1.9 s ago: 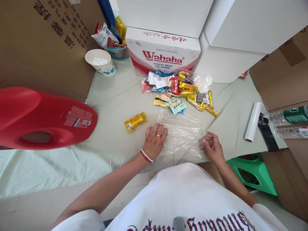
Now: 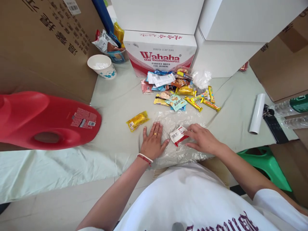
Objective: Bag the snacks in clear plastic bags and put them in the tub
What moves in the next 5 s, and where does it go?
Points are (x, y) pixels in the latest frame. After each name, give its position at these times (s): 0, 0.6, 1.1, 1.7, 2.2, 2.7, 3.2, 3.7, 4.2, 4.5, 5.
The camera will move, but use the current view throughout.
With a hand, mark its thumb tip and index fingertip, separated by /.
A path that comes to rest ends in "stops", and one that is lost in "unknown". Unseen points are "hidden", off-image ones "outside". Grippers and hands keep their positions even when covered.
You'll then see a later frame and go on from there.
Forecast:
red and white snack packet: (179, 135) (181, 135) (181, 134) (181, 134) (175, 128) (182, 133) (176, 134) (176, 134) (186, 134) (183, 132) (184, 131)
clear plastic bag: (179, 139) (179, 141) (179, 138) (175, 126) (181, 125) (182, 127) (181, 132) (183, 133) (187, 132) stops
left hand: (167, 139)/(162, 125) (162, 141)/(164, 130) (160, 158)/(161, 158) (156, 126)/(154, 130) (178, 143)/(184, 136) (175, 133)/(177, 130) (162, 131)/(162, 124) (167, 131)/(166, 130) (184, 130)/(189, 130) (181, 128)/(185, 126) (183, 134)/(179, 127)
right hand: (185, 144)/(181, 135) (185, 144)/(182, 132) (202, 153)/(196, 153) (191, 129)/(185, 125) (179, 136)/(175, 132) (183, 115)/(183, 113) (184, 142)/(175, 139) (181, 143)/(176, 142) (186, 136)/(184, 141) (185, 136)/(183, 137) (192, 134)/(194, 125)

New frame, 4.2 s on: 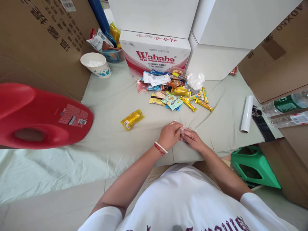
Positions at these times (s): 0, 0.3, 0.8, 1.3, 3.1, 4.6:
red and white snack packet: (182, 133) (179, 131) (179, 131) (181, 130) (234, 78) hidden
clear plastic bag: (183, 131) (180, 129) (181, 131) (185, 135) (235, 79) hidden
left hand: (179, 129)/(185, 128) (177, 127)/(180, 125) (179, 133)/(175, 126) (179, 134)/(178, 128) unknown
right hand: (182, 134)/(179, 139) (181, 134)/(178, 136) (188, 133)/(190, 124) (190, 135)/(191, 135) (235, 70)/(234, 70) (197, 88)/(196, 86)

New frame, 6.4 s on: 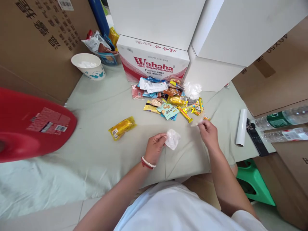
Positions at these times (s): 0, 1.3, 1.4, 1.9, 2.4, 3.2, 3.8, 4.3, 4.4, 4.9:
clear plastic bag: (172, 139) (175, 139) (175, 138) (173, 138) (175, 142) (181, 151) (171, 156) (176, 164) (176, 165) (178, 151)
clear plastic bag: (196, 120) (186, 124) stops
left hand: (168, 136)/(169, 137) (164, 130)/(163, 135) (165, 131)/(163, 135) (167, 134)/(164, 134) (152, 130)/(146, 129) (175, 156)/(168, 159) (156, 165)/(157, 157) (160, 142)/(159, 151) (157, 146)/(156, 150) (182, 146)/(179, 144)
right hand: (197, 125)/(198, 126) (187, 136)/(187, 136) (190, 135)/(191, 135) (179, 137)/(180, 137) (201, 146)/(200, 145) (198, 156)/(194, 155) (181, 151)/(181, 152) (187, 155)/(189, 156) (187, 155)/(188, 156) (183, 160)/(181, 159)

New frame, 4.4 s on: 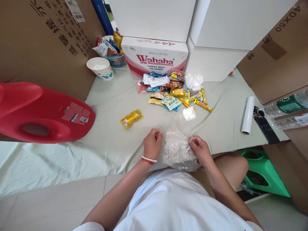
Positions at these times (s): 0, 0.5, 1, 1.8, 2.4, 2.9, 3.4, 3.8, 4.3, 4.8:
yellow snack packet: (131, 119) (131, 119) (131, 119) (131, 119) (131, 119) (131, 119) (131, 119) (131, 119) (131, 119) (155, 116)
clear plastic bag: (179, 148) (181, 137) (179, 144) (179, 147) (174, 144) (165, 136) (168, 140) (168, 140) (164, 136) (167, 138)
left hand: (160, 132)/(160, 136) (184, 133)/(181, 130) (182, 130)/(181, 133) (181, 131)/(182, 134) (163, 129)/(163, 130) (138, 122)/(136, 118) (152, 151)/(160, 152) (156, 140)/(157, 137) (158, 140)/(151, 125) (158, 139)/(150, 125)
right hand: (189, 140)/(190, 141) (186, 145)/(184, 145) (182, 147)/(181, 148) (184, 136)/(183, 134) (189, 126)/(191, 128) (189, 120)/(193, 120) (189, 117)/(191, 117) (181, 127)/(178, 120) (155, 122)/(151, 119) (156, 121)/(150, 111)

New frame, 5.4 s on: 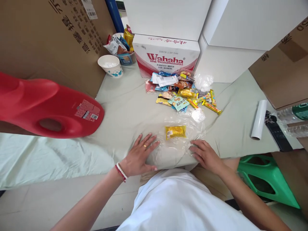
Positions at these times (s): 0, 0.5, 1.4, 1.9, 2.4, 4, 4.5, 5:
yellow snack packet: (176, 132) (176, 132) (176, 132) (168, 131) (170, 126) hidden hidden (241, 76)
clear plastic bag: (175, 144) (176, 127) (176, 127) (175, 129) (186, 129) hidden hidden (241, 76)
left hand: (157, 166)/(160, 143) (155, 127)/(150, 135) (158, 124)/(158, 124) (156, 124)/(157, 122) (168, 129)/(173, 129) unknown
right hand: (194, 154)/(190, 149) (193, 127)/(199, 133) (172, 115)/(172, 112) (171, 137)/(168, 136) (172, 144)/(165, 143) unknown

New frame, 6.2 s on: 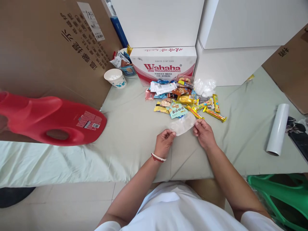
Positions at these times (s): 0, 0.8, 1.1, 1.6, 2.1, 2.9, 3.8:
clear plastic bag: (183, 124) (186, 138) (178, 132) (170, 140) (173, 138) (185, 145) (182, 145)
left hand: (176, 132)/(173, 134) (182, 130)/(181, 134) (176, 129)/(176, 131) (154, 136)/(150, 133) (169, 135)/(171, 131) (177, 138)/(179, 136) (177, 137)/(174, 139)
right hand: (195, 123)/(195, 124) (196, 124)/(195, 126) (184, 135)/(184, 128) (192, 130)/(191, 127) (189, 136)/(190, 133) (183, 140)/(185, 140) (183, 137)/(185, 138)

